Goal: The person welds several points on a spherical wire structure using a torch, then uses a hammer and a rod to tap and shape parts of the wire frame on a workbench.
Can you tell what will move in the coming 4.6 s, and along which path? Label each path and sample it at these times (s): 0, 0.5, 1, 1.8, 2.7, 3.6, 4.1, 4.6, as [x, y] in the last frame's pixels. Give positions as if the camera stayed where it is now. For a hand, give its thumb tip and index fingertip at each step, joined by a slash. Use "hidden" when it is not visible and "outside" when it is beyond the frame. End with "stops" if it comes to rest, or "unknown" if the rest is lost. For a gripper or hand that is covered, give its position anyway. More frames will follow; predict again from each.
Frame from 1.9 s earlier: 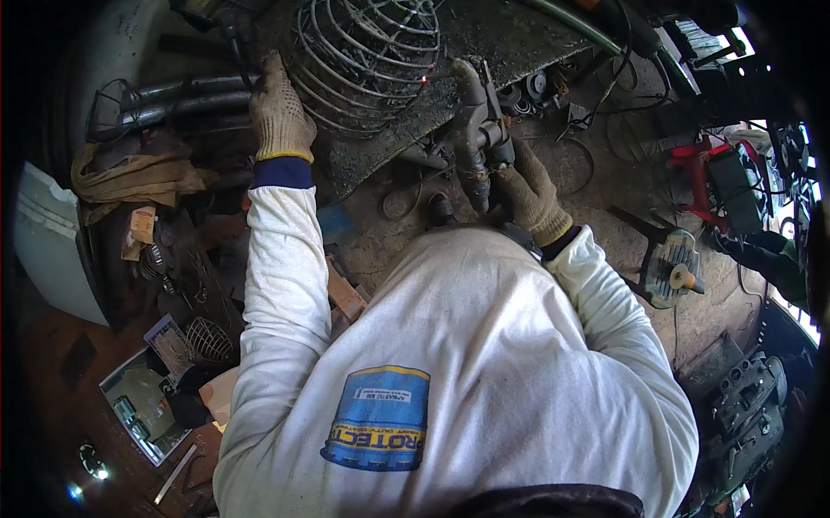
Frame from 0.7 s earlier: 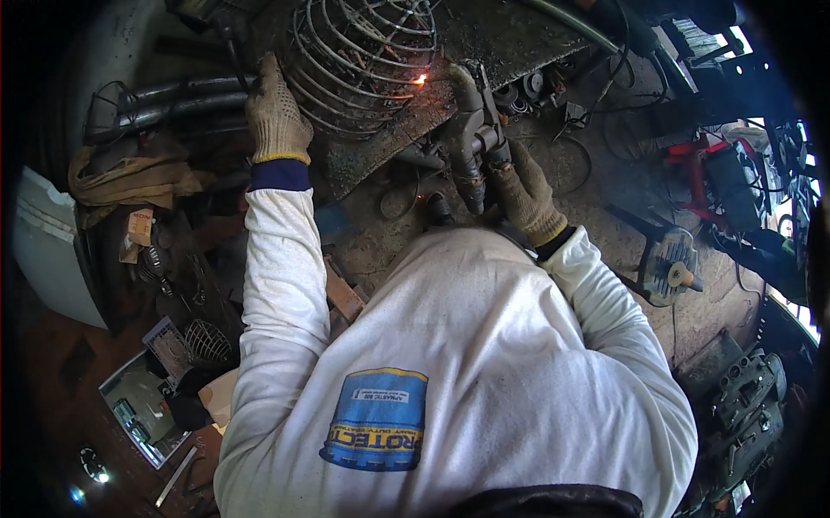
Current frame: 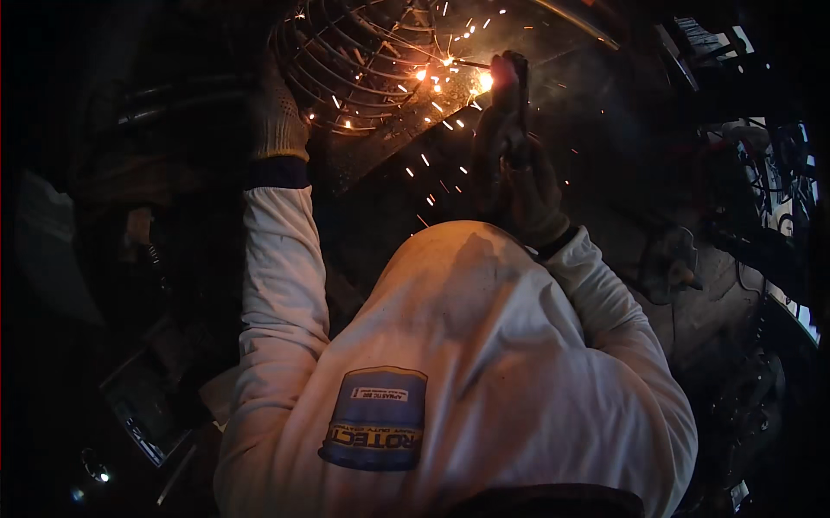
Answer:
welding electrode holder: [503, 122] [471, 125] [466, 128] [465, 127] [491, 125] [470, 126] [466, 128] [474, 125]
left hand: [265, 54]/[279, 53] [289, 65]/[269, 69] [270, 66]/[276, 71] [265, 58]/[271, 65] [303, 89]/[262, 63] [291, 53]/[278, 61] [271, 59]/[274, 64] [304, 79]/[270, 54]
right hand: [517, 158]/[503, 131] [497, 161]/[489, 135] [487, 156]/[480, 138] [492, 162]/[483, 136] [511, 157]/[500, 128] [496, 158]/[493, 129] [488, 156]/[482, 139] [500, 157]/[490, 128]

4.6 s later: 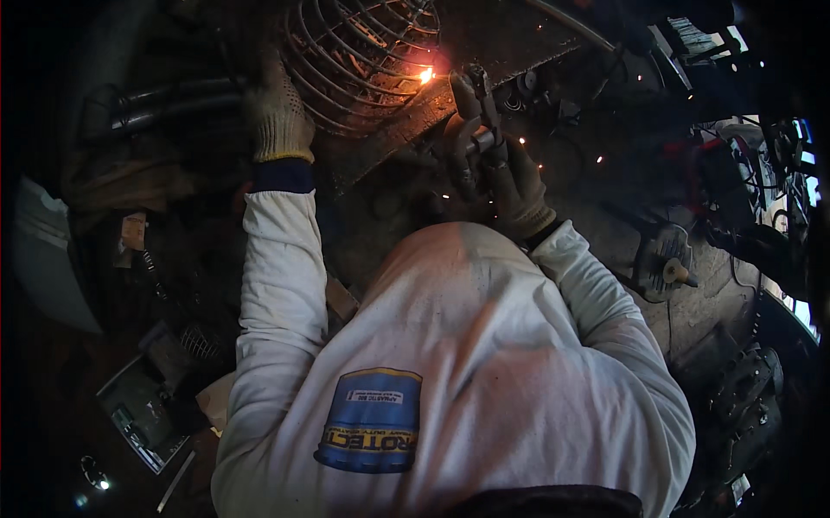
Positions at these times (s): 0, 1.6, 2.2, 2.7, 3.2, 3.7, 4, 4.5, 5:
welding electrode holder: [472, 129] [479, 136] [473, 138] [459, 136] [464, 138] [475, 128] [515, 149] [508, 131] [493, 121]
spherical wire cage: [362, 61] [361, 60] [359, 60] [360, 61] [363, 56] [348, 57] [364, 48] stops
left hand: [302, 82]/[268, 56] [289, 48]/[282, 53] [278, 46]/[283, 54] [283, 48]/[280, 58] [282, 43]/[284, 54] [290, 81]/[272, 42] [309, 48]/[293, 40] [288, 52]/[295, 46] [293, 50]/[300, 49]
right hand: [497, 161]/[487, 132] [494, 173]/[494, 140] [490, 172]/[489, 142] [480, 167]/[477, 142] [479, 163]/[472, 144] [468, 170]/[479, 137] [504, 190]/[521, 162] [510, 178]/[517, 155] [497, 165]/[505, 145]

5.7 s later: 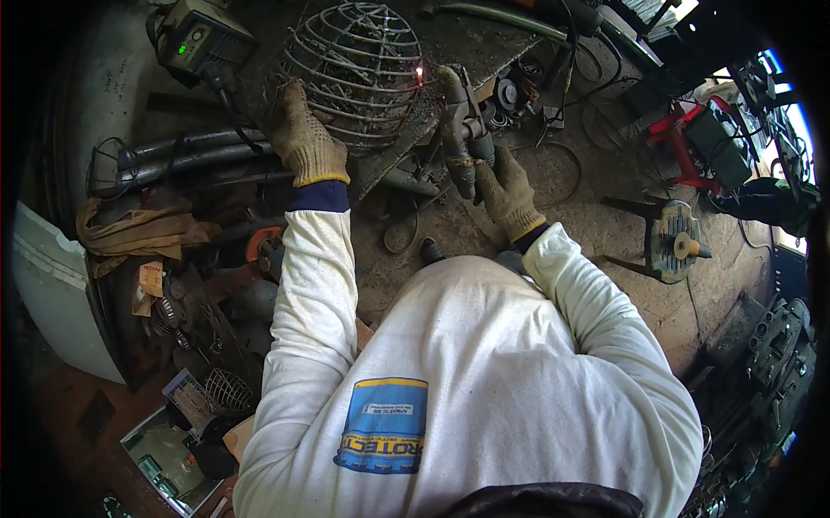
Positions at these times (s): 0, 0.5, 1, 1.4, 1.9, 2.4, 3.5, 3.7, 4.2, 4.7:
left hand: [290, 86]/[289, 84] [312, 87]/[275, 87] [292, 85]/[285, 79] [298, 84]/[293, 87] [305, 82]/[286, 75] [295, 84]/[291, 83] [293, 87]/[284, 84] [293, 87]/[284, 84] [300, 81]/[298, 89] [292, 81]/[305, 68]
right hand: [476, 163]/[479, 154] [474, 164]/[471, 156] [478, 166]/[482, 146] [477, 165]/[482, 145] [476, 163]/[475, 149] [475, 164]/[485, 146] [476, 164]/[480, 150] [476, 164]/[479, 150] [474, 163]/[472, 152] [482, 162]/[485, 137]

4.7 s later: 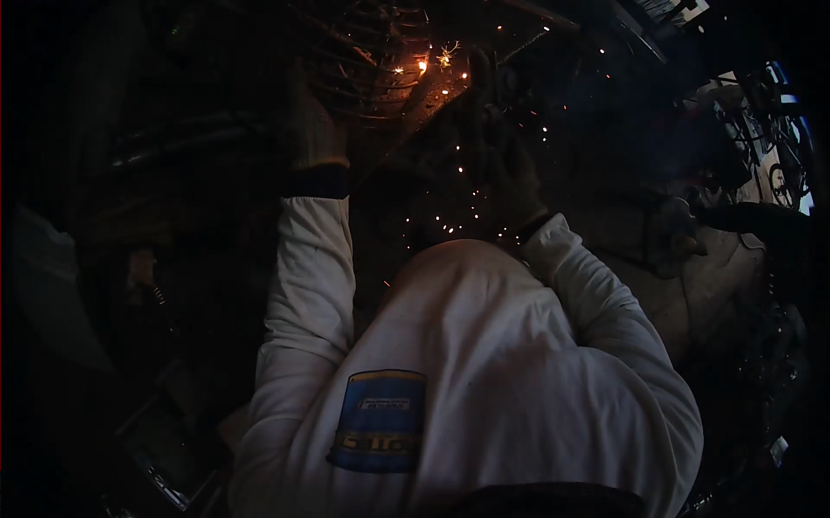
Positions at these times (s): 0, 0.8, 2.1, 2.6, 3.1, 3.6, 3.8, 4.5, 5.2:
welding electrode holder: [482, 111] [463, 121] [464, 112] [491, 104] [463, 114] [460, 128] [461, 126] [463, 118] [457, 120]
left hand: [290, 61]/[304, 47] [302, 61]/[295, 68] [292, 63]/[289, 62] [298, 60]/[296, 46] [294, 58]/[290, 56] [291, 61]/[290, 66] [297, 58]/[313, 70] [296, 55]/[292, 53] [299, 56]/[293, 55]
right hand: [486, 150]/[489, 124] [472, 149]/[474, 137] [476, 149]/[479, 137] [486, 145]/[488, 130] [473, 153]/[477, 139] [466, 150]/[463, 144] [483, 147]/[476, 139] [476, 154]/[478, 141] [471, 154]/[475, 144]

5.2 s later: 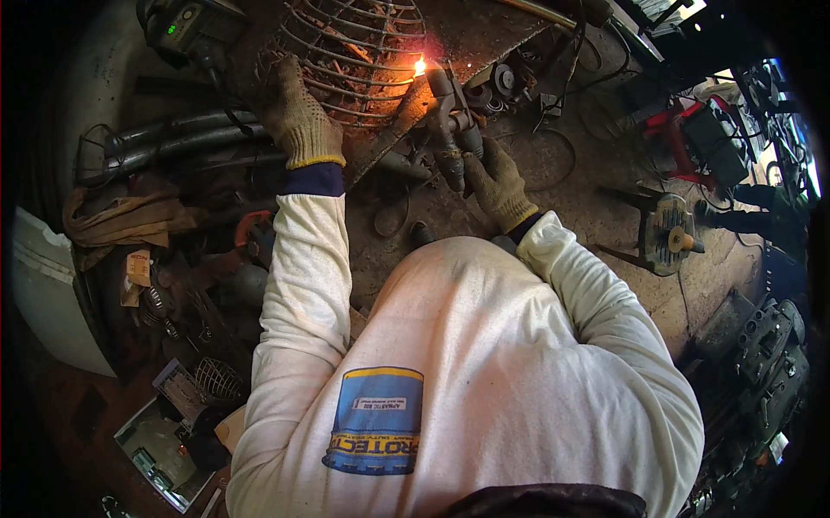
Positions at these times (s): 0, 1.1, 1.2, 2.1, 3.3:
left hand: [291, 59]/[285, 57] [289, 54]/[288, 53] [284, 54]/[284, 53] [309, 63]/[290, 53] [303, 69]/[283, 61]

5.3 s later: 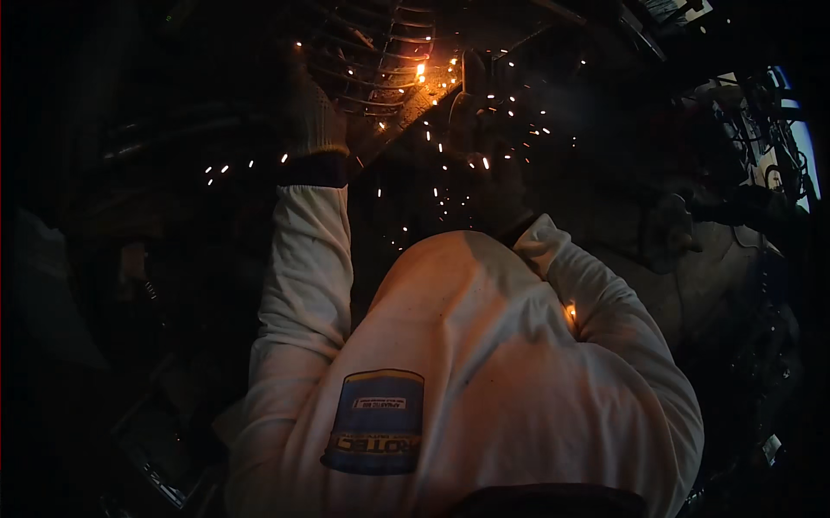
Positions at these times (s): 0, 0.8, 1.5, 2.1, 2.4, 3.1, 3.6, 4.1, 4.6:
welding electrode holder: [472, 111] [445, 117] [442, 119] [444, 118] [442, 118] [515, 106] [540, 100] [542, 36] outside
left hand: [309, 63]/[287, 50] [284, 51]/[278, 52] [283, 54]/[279, 50] [286, 50]/[284, 54] [286, 52]/[281, 54] [292, 87]/[260, 86] [567, 171]/[551, 149] [513, 185]/[511, 162] [439, 216]/[433, 205]
right hand: [470, 158]/[472, 143] [456, 156]/[464, 144] [455, 158]/[463, 142] [459, 157]/[466, 136] [464, 153]/[474, 131] [524, 146]/[504, 138] [565, 142]/[541, 117] [546, 103]/[549, 63] [563, 47]/[578, 17]

